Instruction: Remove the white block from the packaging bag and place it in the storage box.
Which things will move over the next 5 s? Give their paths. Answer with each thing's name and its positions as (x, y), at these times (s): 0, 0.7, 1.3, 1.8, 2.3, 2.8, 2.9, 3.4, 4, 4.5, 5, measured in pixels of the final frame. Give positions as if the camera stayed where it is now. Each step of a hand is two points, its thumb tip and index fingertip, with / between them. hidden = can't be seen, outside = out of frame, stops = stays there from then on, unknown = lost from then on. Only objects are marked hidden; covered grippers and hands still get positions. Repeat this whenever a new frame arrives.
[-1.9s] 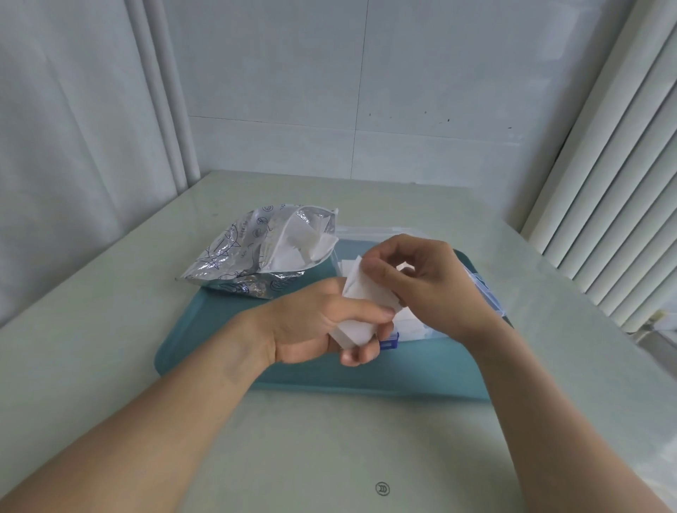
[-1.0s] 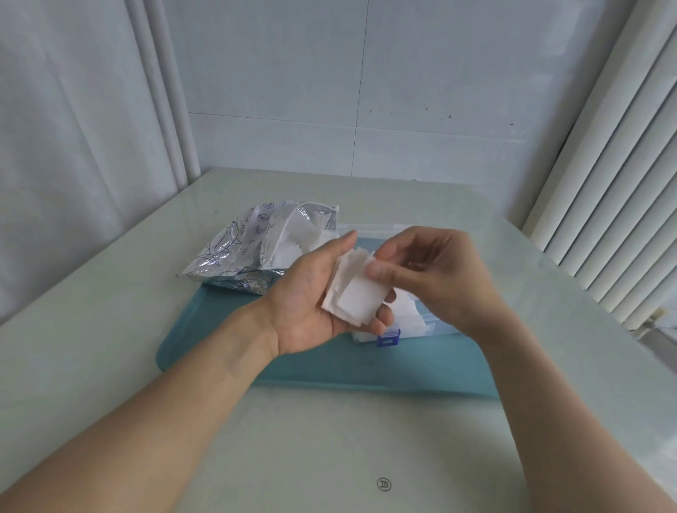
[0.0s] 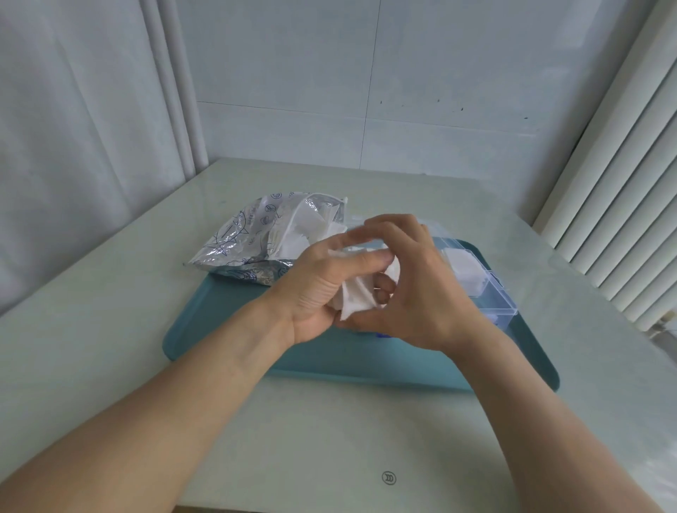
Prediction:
silver foil packaging bag: (274, 237) (274, 237) (274, 237) (274, 237) (274, 237) (274, 237) (274, 237) (274, 237) (253, 226) stops
small stack of white pads: (358, 291) (334, 267) (332, 264) (344, 280) (382, 250) (378, 297) (377, 294) (372, 296) hidden hidden hidden
left hand: (394, 258)/(397, 242) (346, 220)/(350, 232) (324, 233)/(321, 239) (369, 248)/(378, 256) (352, 212)/(377, 249) (351, 275)/(348, 280) (357, 280)/(348, 279) (372, 294)/(349, 278) (250, 215)/(259, 236) (231, 221)/(246, 243) (230, 215)/(248, 236)
right hand: (338, 328)/(342, 235) (346, 310)/(352, 273) (373, 273)/(375, 269) (358, 275)/(359, 262) (388, 244)/(390, 240) (363, 297)/(386, 275) (362, 295)/(392, 276) (381, 300)/(392, 292) (284, 239)/(293, 224) (276, 238)/(285, 244) (289, 219)/(293, 223)

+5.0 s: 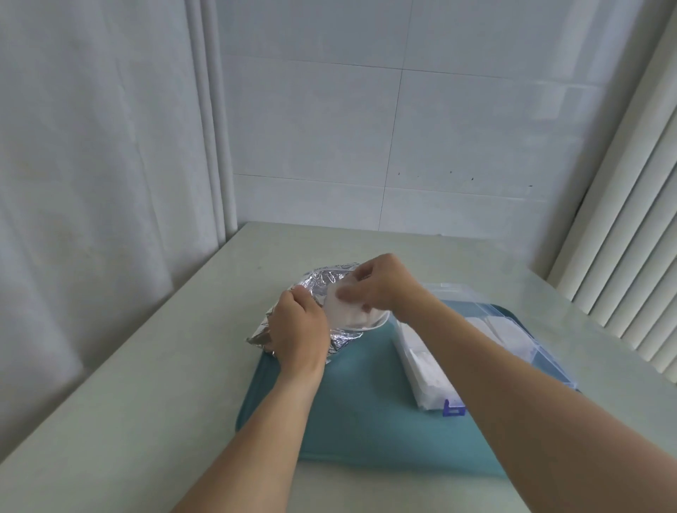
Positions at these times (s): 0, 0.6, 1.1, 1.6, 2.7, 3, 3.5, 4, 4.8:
silver foil packaging bag: (314, 301) (331, 312) stops
small stack of white pads: (347, 305) (436, 318) (455, 317) (456, 358) (441, 328) (428, 336) (423, 323) (440, 318) (404, 309)
left hand: (288, 290)/(304, 309) (465, 339)/(438, 295) (433, 346)/(428, 304) (421, 331)/(435, 340) (440, 327)/(456, 319) (430, 343)/(438, 314) (424, 318)/(425, 298) (405, 324)/(413, 301) (386, 315)/(382, 295)
right hand: (342, 292)/(346, 296) (441, 309)/(426, 305) (470, 301)/(451, 298) (449, 352)/(450, 350) (456, 303)/(457, 316) (486, 291)/(487, 303) (447, 305)/(458, 330) (468, 297)/(482, 320) (490, 281)/(492, 306)

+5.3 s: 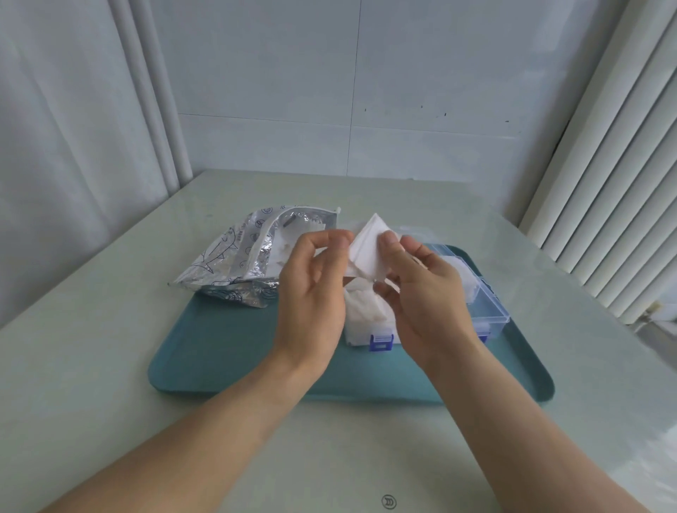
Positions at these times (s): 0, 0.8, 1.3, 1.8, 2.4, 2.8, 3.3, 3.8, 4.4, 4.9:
small stack of white pads: (368, 250) (365, 250) (366, 252) (373, 278) (354, 280) (390, 263) (368, 305) (371, 303) (363, 308) (356, 306)
left hand: (346, 243)/(351, 243) (331, 255)/(354, 251) (339, 255)/(362, 257) (365, 255)/(380, 284) (364, 248)/(401, 283) (339, 234)/(351, 293) (350, 295)/(339, 292) (351, 292)/(339, 291) (357, 298)/(339, 289) (315, 237)/(312, 251)
right hand: (383, 236)/(381, 243) (399, 234)/(400, 237) (388, 236)/(389, 237) (370, 262)/(383, 252) (361, 251)/(363, 292) (391, 251)/(391, 276) (367, 288)/(391, 304) (383, 289)/(387, 300) (363, 311)/(383, 303) (355, 320)/(350, 298)

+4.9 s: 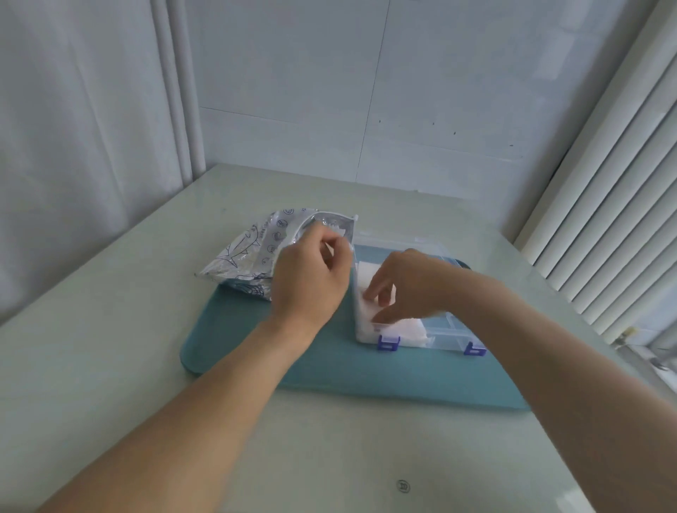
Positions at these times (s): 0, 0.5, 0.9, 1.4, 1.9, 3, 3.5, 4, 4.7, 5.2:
silver foil packaging bag: (273, 249) (280, 251) (278, 247) (271, 239) (281, 240) (254, 244) (269, 249) (286, 249) (289, 243) (308, 251)
thick bunch of white pads: hidden hidden hidden (285, 222) (333, 240) (332, 232) (423, 235) (432, 269) (436, 260) (433, 255)
left hand: (343, 242)/(339, 254) (257, 228)/(262, 247) (237, 230)/(252, 250) (227, 223)/(242, 238) (299, 217)/(295, 215) (298, 220)/(301, 228) (342, 244)/(337, 231) (388, 285)/(379, 244) (326, 257)/(327, 271) (395, 234)/(372, 249)
right hand: (372, 321)/(366, 301) (295, 259)/(298, 239) (279, 265)/(280, 239) (290, 236)/(284, 237) (339, 249)/(347, 243) (340, 238)/(340, 228) (431, 242)/(417, 238) (435, 276)/(425, 264) (435, 267)/(429, 258) (441, 267)/(430, 258)

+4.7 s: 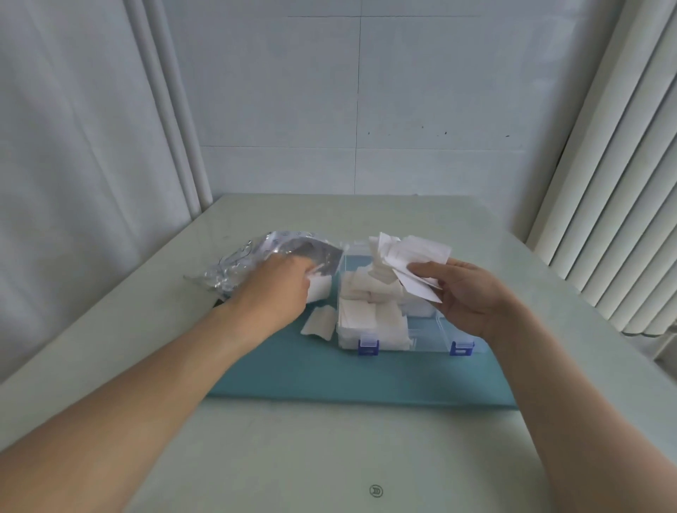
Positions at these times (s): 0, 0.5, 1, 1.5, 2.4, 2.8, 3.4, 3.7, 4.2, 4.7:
thick bunch of white pads: (409, 263) (402, 258) (384, 275) (369, 279) (367, 276) (367, 274) (364, 286) (358, 291) (361, 314) (369, 283)
left hand: (303, 272)/(303, 285) (352, 244)/(338, 260) (366, 272)/(374, 264) (364, 279)/(369, 274) (376, 285)/(386, 272) (364, 264)/(368, 259) (365, 257)/(395, 260) (380, 275)/(399, 285) (391, 294)/(398, 320) (363, 270)/(379, 282)
right hand: (409, 270)/(403, 261) (410, 269)/(400, 262) (393, 274)/(397, 261) (401, 291)/(401, 273) (386, 284)/(398, 277) (400, 281)/(402, 265) (384, 271)/(392, 260) (365, 317)/(374, 230) (369, 305)/(367, 278) (397, 276)/(394, 257)

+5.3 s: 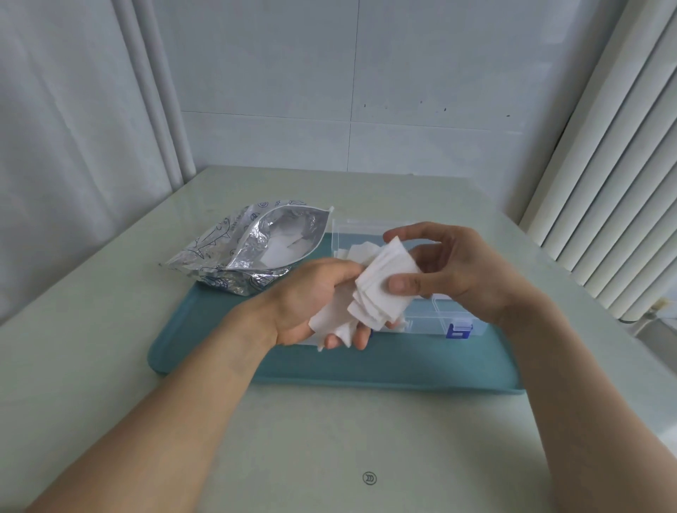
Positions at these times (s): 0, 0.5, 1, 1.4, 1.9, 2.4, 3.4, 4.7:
thick bunch of white pads: (372, 289) (360, 298) (365, 291) (413, 238) (365, 289) (359, 279) (355, 293) (369, 303)
left hand: (371, 274)/(389, 307) (403, 267)/(412, 291) (395, 254)/(410, 256) (368, 243)/(397, 274) (356, 229)/(400, 259) (370, 219)/(405, 253) (388, 242)/(406, 261) (387, 237)/(403, 282)
right hand: (391, 284)/(385, 245) (363, 301)/(358, 248) (345, 333)/(343, 239) (379, 261)/(393, 223) (351, 348)/(352, 279) (340, 337)/(341, 241) (350, 348)/(340, 251) (386, 315)/(384, 285)

